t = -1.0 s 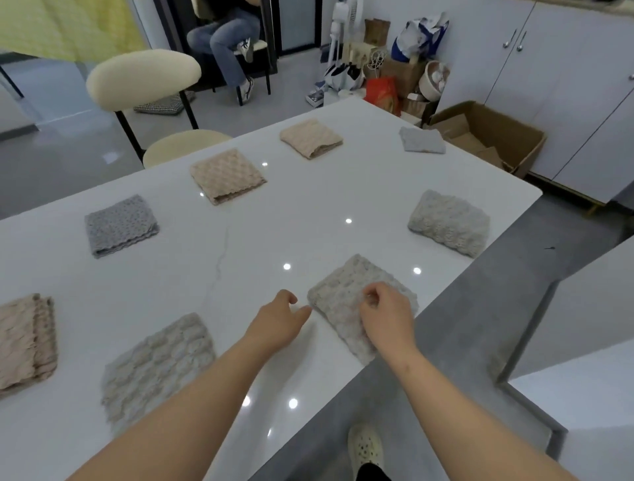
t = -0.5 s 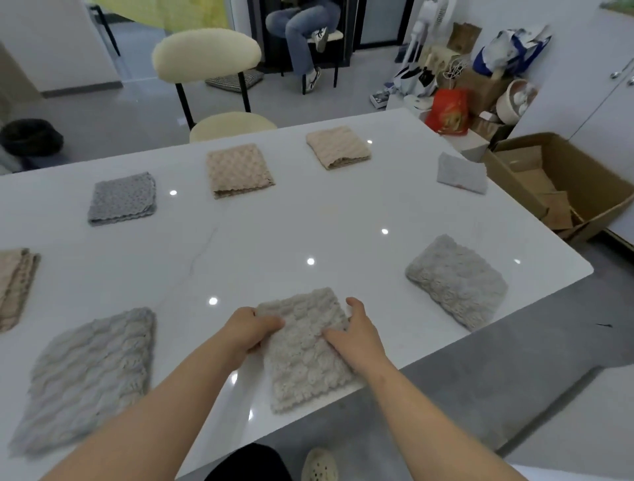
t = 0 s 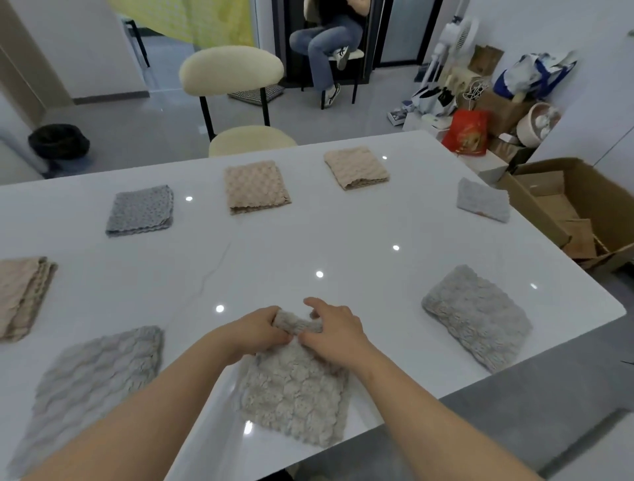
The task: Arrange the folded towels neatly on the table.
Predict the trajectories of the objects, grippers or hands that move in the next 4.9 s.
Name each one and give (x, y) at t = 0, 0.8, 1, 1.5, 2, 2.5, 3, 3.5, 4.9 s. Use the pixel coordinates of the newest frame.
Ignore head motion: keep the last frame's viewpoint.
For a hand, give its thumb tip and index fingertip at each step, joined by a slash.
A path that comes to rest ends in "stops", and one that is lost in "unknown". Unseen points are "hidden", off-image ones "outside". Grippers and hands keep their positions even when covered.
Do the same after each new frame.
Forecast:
folded grey textured towel: (297, 380) (283, 341) (292, 339) (286, 346) (282, 346) (281, 347) (287, 348) (277, 339) (277, 339)
folded grey textured towel: (477, 316) (477, 316) (477, 316) (477, 316) (477, 316) (477, 316) (477, 316) (477, 316) (459, 313)
left hand: (290, 334)/(293, 328) (263, 305)/(263, 298) (273, 342)/(262, 311) (258, 324)/(265, 305) (243, 317)/(246, 307) (246, 317)/(246, 297) (255, 327)/(260, 314) (372, 295)/(377, 275) (433, 289)/(422, 290)
right hand: (299, 329)/(301, 295) (308, 330)/(312, 333) (318, 335)/(319, 335) (320, 331)/(321, 324) (315, 339)/(322, 349) (315, 337)/(322, 349) (325, 330)/(326, 332) (422, 314)/(417, 306) (488, 313)/(484, 299)

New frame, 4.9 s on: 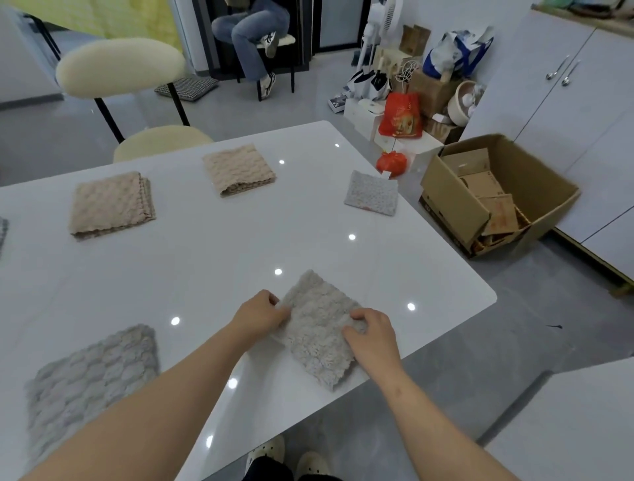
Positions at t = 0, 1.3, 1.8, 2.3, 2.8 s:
folded grey textured towel: (319, 326) (278, 315) (277, 321) (270, 317) (271, 325)
left hand: (289, 304)/(281, 306) (253, 314)/(225, 290) (243, 330)/(238, 321) (245, 327)/(237, 292) (247, 323)/(236, 309)
right hand: (345, 324)/(346, 308) (313, 325)/(330, 312) (298, 327)/(312, 305) (296, 317)/(304, 293) (298, 318)/(299, 295)

